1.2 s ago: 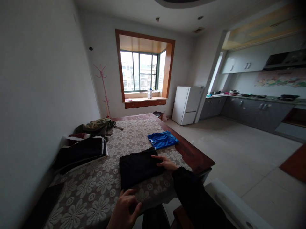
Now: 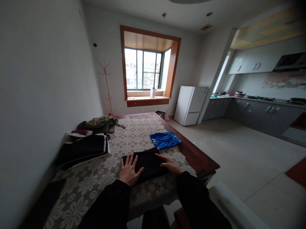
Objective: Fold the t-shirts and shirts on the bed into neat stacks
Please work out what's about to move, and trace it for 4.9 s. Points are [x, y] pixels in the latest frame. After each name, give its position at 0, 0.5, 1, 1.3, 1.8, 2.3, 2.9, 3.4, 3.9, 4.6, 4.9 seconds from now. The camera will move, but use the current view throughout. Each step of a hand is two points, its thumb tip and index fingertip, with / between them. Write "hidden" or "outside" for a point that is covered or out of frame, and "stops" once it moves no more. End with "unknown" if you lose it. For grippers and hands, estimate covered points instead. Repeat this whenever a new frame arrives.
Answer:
left hand: [143, 168]/[138, 156] [144, 169]/[138, 156] [142, 168]/[138, 156] [141, 167]/[136, 155] [140, 167]/[136, 156] [143, 177]/[141, 162] [144, 183]/[143, 165] [142, 182]/[141, 164] [136, 175]/[138, 163] [129, 158]/[125, 159] [127, 158]/[123, 159]
right hand: [162, 167]/[155, 154] [162, 163]/[156, 152] [142, 161]/[140, 153] [142, 161]/[141, 152] [142, 162]/[141, 153] [142, 162]/[141, 153] [143, 172]/[139, 163] [142, 179]/[139, 165] stops

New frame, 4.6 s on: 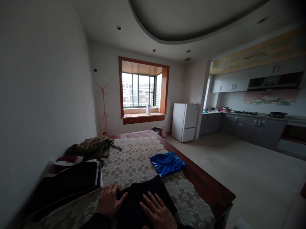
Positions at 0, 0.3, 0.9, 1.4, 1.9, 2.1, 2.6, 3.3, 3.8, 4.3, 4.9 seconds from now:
plain black folded garment: [143, 199] [143, 199] [142, 199] [134, 191] [129, 185] [128, 184] [129, 186] [127, 182] [129, 181] [138, 167] [154, 155]
left hand: [126, 193]/[121, 195] [124, 193]/[119, 195] [128, 196]/[124, 182] [118, 183]/[118, 176] [113, 180]/[111, 177] [112, 182]/[104, 177] [111, 181]/[107, 181] [114, 183]/[113, 181] [116, 191]/[113, 178] [118, 191]/[115, 181] [118, 188]/[116, 185]
right hand: outside/[139, 203] outside/[139, 204] [145, 227]/[139, 205] [146, 181]/[148, 165] [144, 171]/[143, 163] [146, 172]/[145, 163] [143, 174]/[142, 164] [142, 176]/[138, 174] [144, 180]/[139, 170] [150, 161]/[143, 155] [164, 148]/[157, 144]

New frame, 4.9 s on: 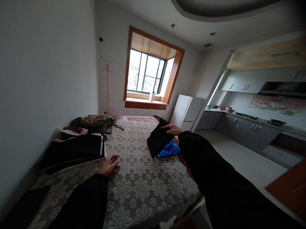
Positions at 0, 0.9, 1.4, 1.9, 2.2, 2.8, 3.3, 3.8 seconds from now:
plain black folded garment: [159, 138] [164, 142] [166, 144] [166, 146] [168, 145] stops
left hand: [121, 160]/[118, 157] [121, 160]/[118, 157] [120, 160]/[118, 157] [119, 160]/[118, 157] [119, 159]/[119, 157] [119, 160]/[120, 157] [102, 155]/[97, 147] [98, 152]/[98, 149]
right hand: [167, 133]/[161, 129] [174, 135]/[167, 131] [178, 142]/[172, 137] [177, 149]/[173, 142] [168, 141]/[166, 136] [152, 145]/[152, 139] [151, 145]/[152, 139] [130, 156]/[128, 153]

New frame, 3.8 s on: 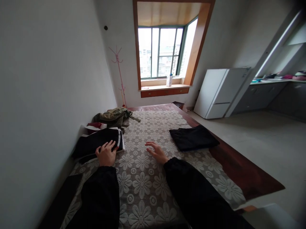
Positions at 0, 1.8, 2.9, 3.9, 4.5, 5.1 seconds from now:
black t-shirt with red logo: [97, 143] [139, 148] [143, 148] [144, 149] [143, 149] [143, 146]
left hand: [115, 146]/[116, 143] [124, 146]/[132, 142] [139, 156]/[136, 143] [142, 161]/[137, 143] [139, 153]/[139, 145] [131, 147]/[132, 146]

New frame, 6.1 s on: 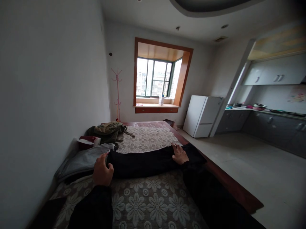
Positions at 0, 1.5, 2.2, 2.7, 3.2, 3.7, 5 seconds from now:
black t-shirt with red logo: [143, 163] [144, 164] [148, 165] [149, 167] [146, 188] [147, 190] [152, 196]
left hand: [110, 164]/[108, 153] [120, 167]/[124, 158] [115, 162]/[109, 152] [117, 170]/[115, 167] outside [91, 207]/[98, 208] unknown
right hand: [173, 156]/[170, 145] [172, 163]/[169, 163] [180, 182]/[176, 182] [181, 184]/[178, 184] [197, 202]/[188, 202] [198, 184]/[193, 185] [250, 203]/[246, 200]

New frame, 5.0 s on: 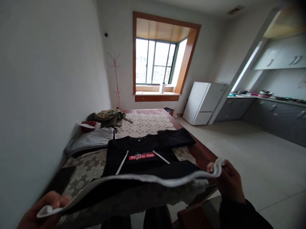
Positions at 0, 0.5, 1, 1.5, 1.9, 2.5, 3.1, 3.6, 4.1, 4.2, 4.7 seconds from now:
black t-shirt with red logo: [142, 165] [144, 192] [144, 189] [145, 186] [144, 177] [144, 176] [142, 174] [142, 171] stops
right hand: [217, 168]/[216, 167] outside unknown

